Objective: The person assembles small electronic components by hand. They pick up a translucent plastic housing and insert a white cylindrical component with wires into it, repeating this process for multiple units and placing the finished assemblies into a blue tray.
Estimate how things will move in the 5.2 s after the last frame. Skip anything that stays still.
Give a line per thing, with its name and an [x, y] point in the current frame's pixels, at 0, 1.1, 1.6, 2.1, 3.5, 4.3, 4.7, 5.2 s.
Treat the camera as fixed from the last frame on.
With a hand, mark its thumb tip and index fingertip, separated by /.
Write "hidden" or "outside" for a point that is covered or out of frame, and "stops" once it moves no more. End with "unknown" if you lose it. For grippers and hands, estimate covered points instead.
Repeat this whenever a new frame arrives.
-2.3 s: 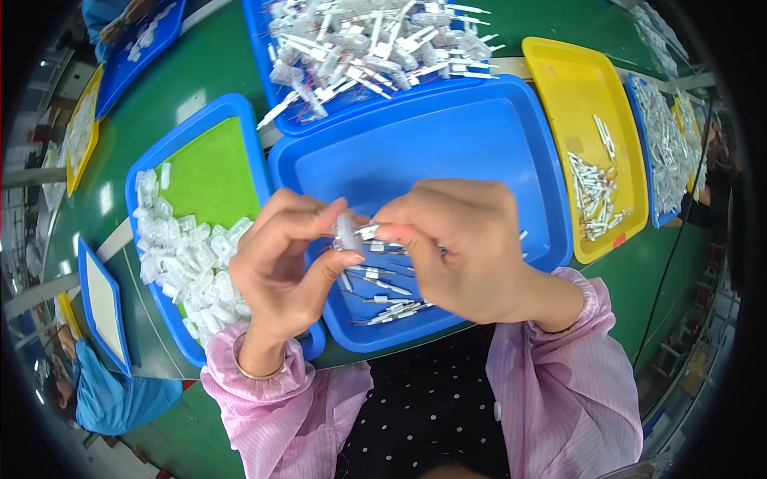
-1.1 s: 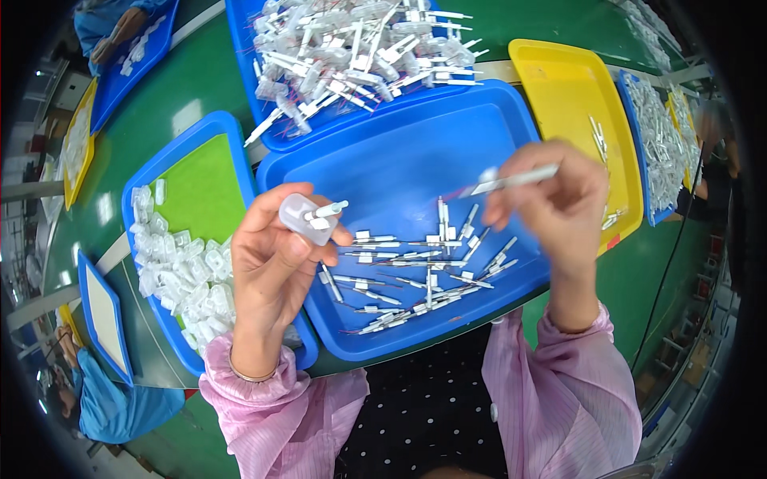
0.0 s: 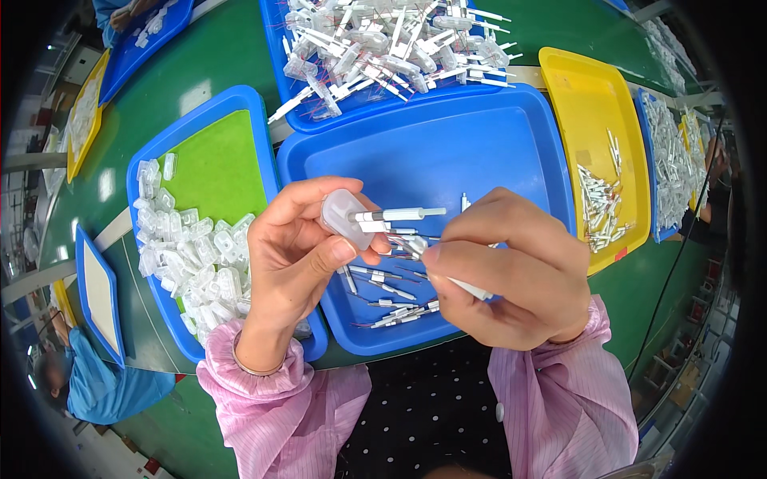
translucent plastic housing: [346, 218] [348, 223] [373, 214] hidden hidden hidden hidden hidden
white cylindrical wired component: [398, 216] [407, 213] [419, 206] hidden hidden hidden hidden hidden
white cylindrical wired component: [446, 273] [416, 224] [426, 217] hidden hidden hidden hidden hidden
translucent plastic housing: hidden hidden hidden hidden [348, 210] [356, 233] [366, 244] [373, 258]
white cylindrical wired component: hidden hidden hidden hidden [427, 210] [425, 242] [421, 241] [392, 262]
left hand: [352, 246]/[352, 182] [362, 253]/[348, 200] [359, 228]/[345, 169] [169, 192]/[163, 189] [335, 216]/[339, 153] [359, 255]/[363, 193] [364, 267]/[363, 221] [389, 278]/[372, 234]
right hand: [443, 270]/[440, 251] [395, 239]/[390, 219] [409, 232]/[409, 214] outside [430, 228]/[427, 206] [455, 241]/[450, 229] [407, 245]/[406, 236] [408, 261]/[419, 260]

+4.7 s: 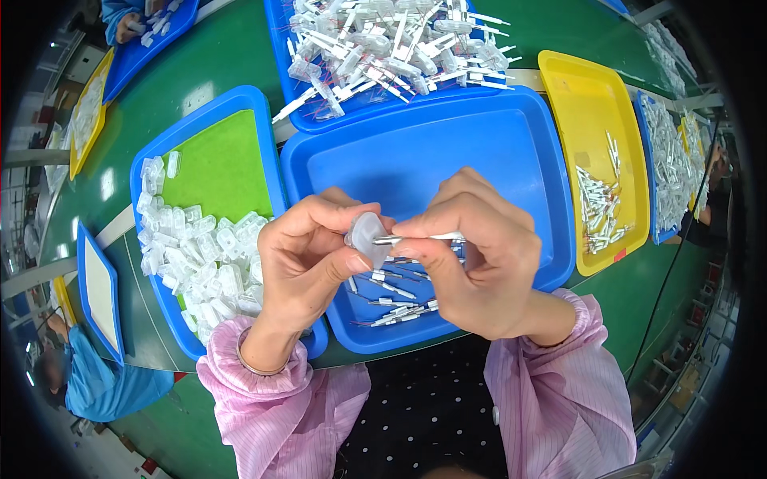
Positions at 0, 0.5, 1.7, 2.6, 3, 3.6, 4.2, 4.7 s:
translucent plastic housing: [368, 239] [374, 253] [355, 205] [364, 224] [364, 210] [374, 211] hidden hidden
white cylindrical wired component: [422, 237] [393, 257] [392, 195] [419, 222] [418, 201] [428, 205] hidden hidden
white cylindrical wired component: hidden hidden [547, 183] [447, 273] [432, 215] [430, 217] hidden hidden
translucent plastic housing: [173, 164] [173, 164] [173, 164] [173, 164] [173, 164] [173, 164] [198, 157] [232, 149]
left hand: [366, 262]/[365, 217] [391, 273]/[374, 230] [335, 215]/[358, 174] [360, 245]/[372, 192] [367, 235]/[372, 198] [383, 238]/[375, 196] [181, 168]/[180, 135] [231, 154]/[233, 140]
right hand: [408, 242]/[407, 232] [409, 257]/[420, 255] [555, 194]/[555, 172] [442, 286]/[443, 260] [412, 225]/[411, 208] [410, 226]/[409, 216] outside [429, 255]/[419, 247]

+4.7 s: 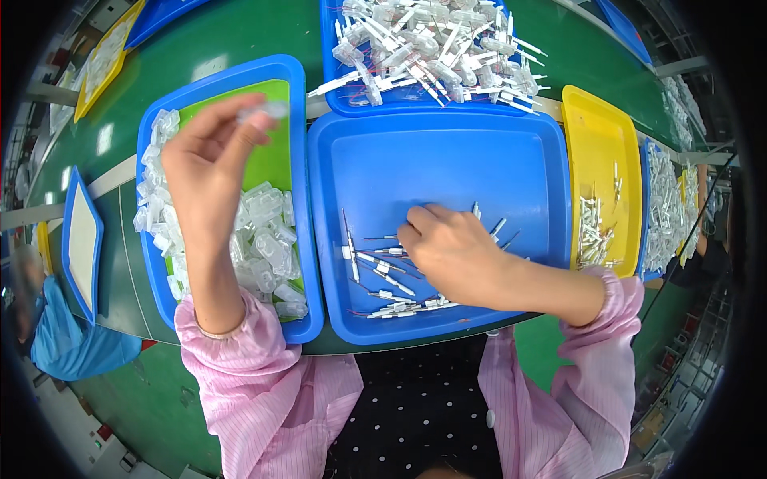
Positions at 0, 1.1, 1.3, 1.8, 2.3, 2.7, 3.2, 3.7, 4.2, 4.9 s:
translucent plastic housing: [261, 113] [381, 178] [388, 184] [406, 214] [405, 228] [372, 178] [399, 184] [397, 199] [405, 210] [400, 211]
white cylindrical wired component: hidden [441, 210] [451, 218] [443, 221] [416, 234] [400, 172] [412, 178] [428, 202] [447, 224] [456, 225]
white cylindrical wired component: hidden hidden hidden hidden hidden hidden [596, 177] [494, 229] [474, 259] [454, 242]
left hand: [259, 118]/[263, 105] [353, 178]/[372, 142] [361, 192]/[379, 148] [397, 240]/[409, 187] [403, 260]/[404, 208] [367, 197]/[354, 150] [380, 201]/[390, 158] [382, 224]/[403, 172] [397, 239]/[409, 181] [404, 242]/[399, 198]
right hand: [433, 254]/[425, 245] [471, 226]/[473, 207] [474, 231]/[475, 212] [437, 227]/[442, 212] [430, 239]/[442, 229] [603, 204]/[607, 202] [609, 187]/[609, 175] [509, 239]/[517, 222] [473, 265]/[483, 246] [430, 230]/[436, 227]

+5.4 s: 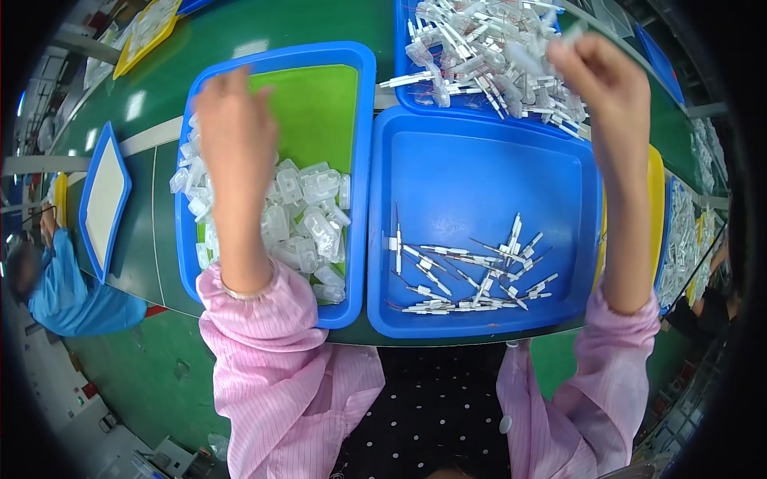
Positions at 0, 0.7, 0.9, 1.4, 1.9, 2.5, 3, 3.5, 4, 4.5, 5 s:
translucent plastic housing: hidden [208, 95] [358, 106] [441, 174] [452, 186] [465, 213] [464, 216] [464, 219] [463, 231] [455, 192] [461, 194]
white cylindrical wired component: hidden hidden hidden [527, 215] [531, 211] [515, 235] [502, 227] [491, 226] [476, 238] [485, 202] [490, 197]
left hand: [257, 94]/[245, 60] [208, 92]/[199, 94] [353, 101]/[347, 100] [423, 168]/[459, 136] [441, 169]/[457, 141] [452, 209]/[479, 175] [457, 236]/[481, 180] [455, 238]/[472, 199] [467, 250]/[466, 218] [455, 203]/[450, 175] [453, 192]/[461, 178]
right hand: [552, 53]/[557, 63] [462, 259]/[452, 250] [453, 264]/[445, 252] [522, 221]/[525, 208] [524, 224]/[529, 200] [536, 255]/[538, 235] [521, 251]/[518, 223] [506, 230]/[509, 223] [489, 277]/[502, 255] [617, 226]/[623, 236] [635, 225]/[635, 225]

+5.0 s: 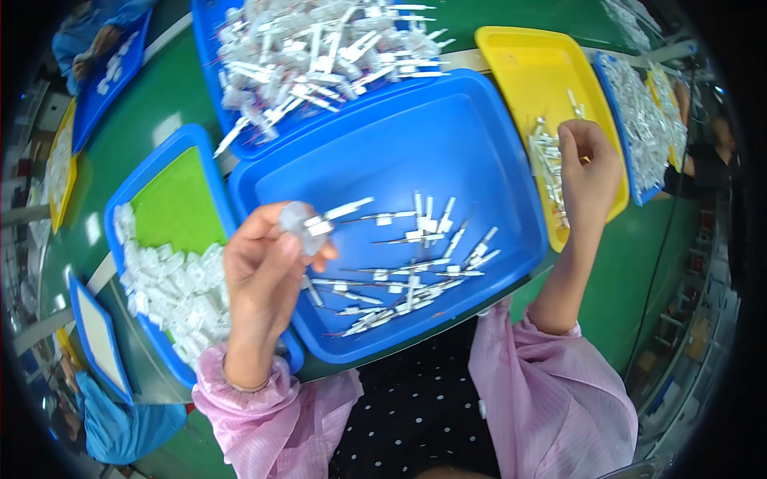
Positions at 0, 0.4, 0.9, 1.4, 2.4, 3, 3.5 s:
translucent plastic housing: [304, 228] [301, 229] [301, 223] [294, 239] [296, 241] [301, 230] [323, 226]
white cylindrical wired component: [339, 212] [338, 220] [326, 203] [341, 232] [346, 239] [356, 223] [373, 228]
white cylindrical wired component: hidden [534, 143] [436, 223] [410, 246] [390, 243] [380, 242] [380, 242]
left hand: [287, 235]/[305, 208] [290, 239]/[303, 211] [285, 238]/[300, 186] [303, 266]/[290, 196] [308, 266]/[289, 189] [304, 254]/[300, 196] [325, 250]/[317, 225]
right hand: [567, 132]/[567, 132] [534, 144]/[543, 151] [439, 221]/[434, 206] [397, 252]/[396, 240] [388, 250]/[394, 246] [370, 254]/[369, 233] [348, 247]/[350, 240]

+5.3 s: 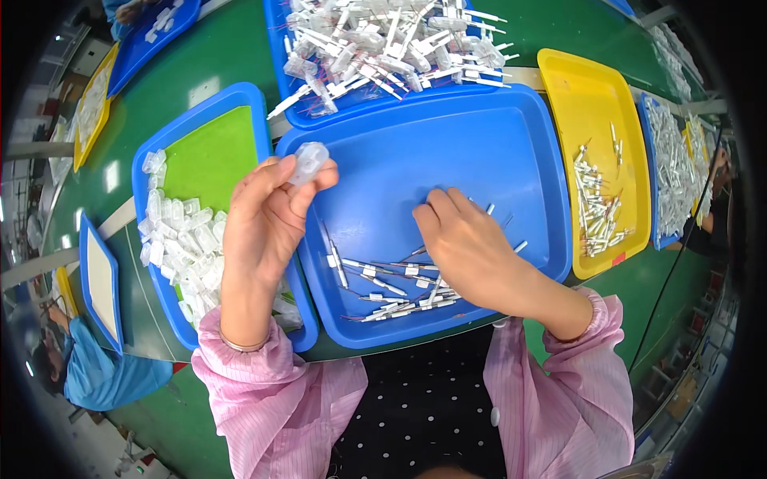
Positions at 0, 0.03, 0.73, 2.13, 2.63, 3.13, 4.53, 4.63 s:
translucent plastic housing: [308, 162] [306, 163] [323, 174] [364, 204] [377, 215] [316, 172] [366, 193] [366, 195]
white cylindrical wired component: hidden hidden [431, 239] [408, 209] [399, 216] [349, 161] [406, 190] [406, 196]
left hand: [281, 159]/[302, 158] [280, 159]/[302, 161] [310, 185]/[324, 130] [357, 222]/[368, 170] [376, 235]/[374, 203] [320, 189]/[317, 155] [366, 215]/[373, 170] [365, 217]/[370, 171]
right hand: [451, 244]/[440, 227] [454, 247]/[444, 230] [439, 241]/[438, 233] [420, 213]/[417, 197] [418, 213]/[419, 212] [605, 151]/[599, 142] [437, 237]/[445, 222] [431, 236]/[440, 224]

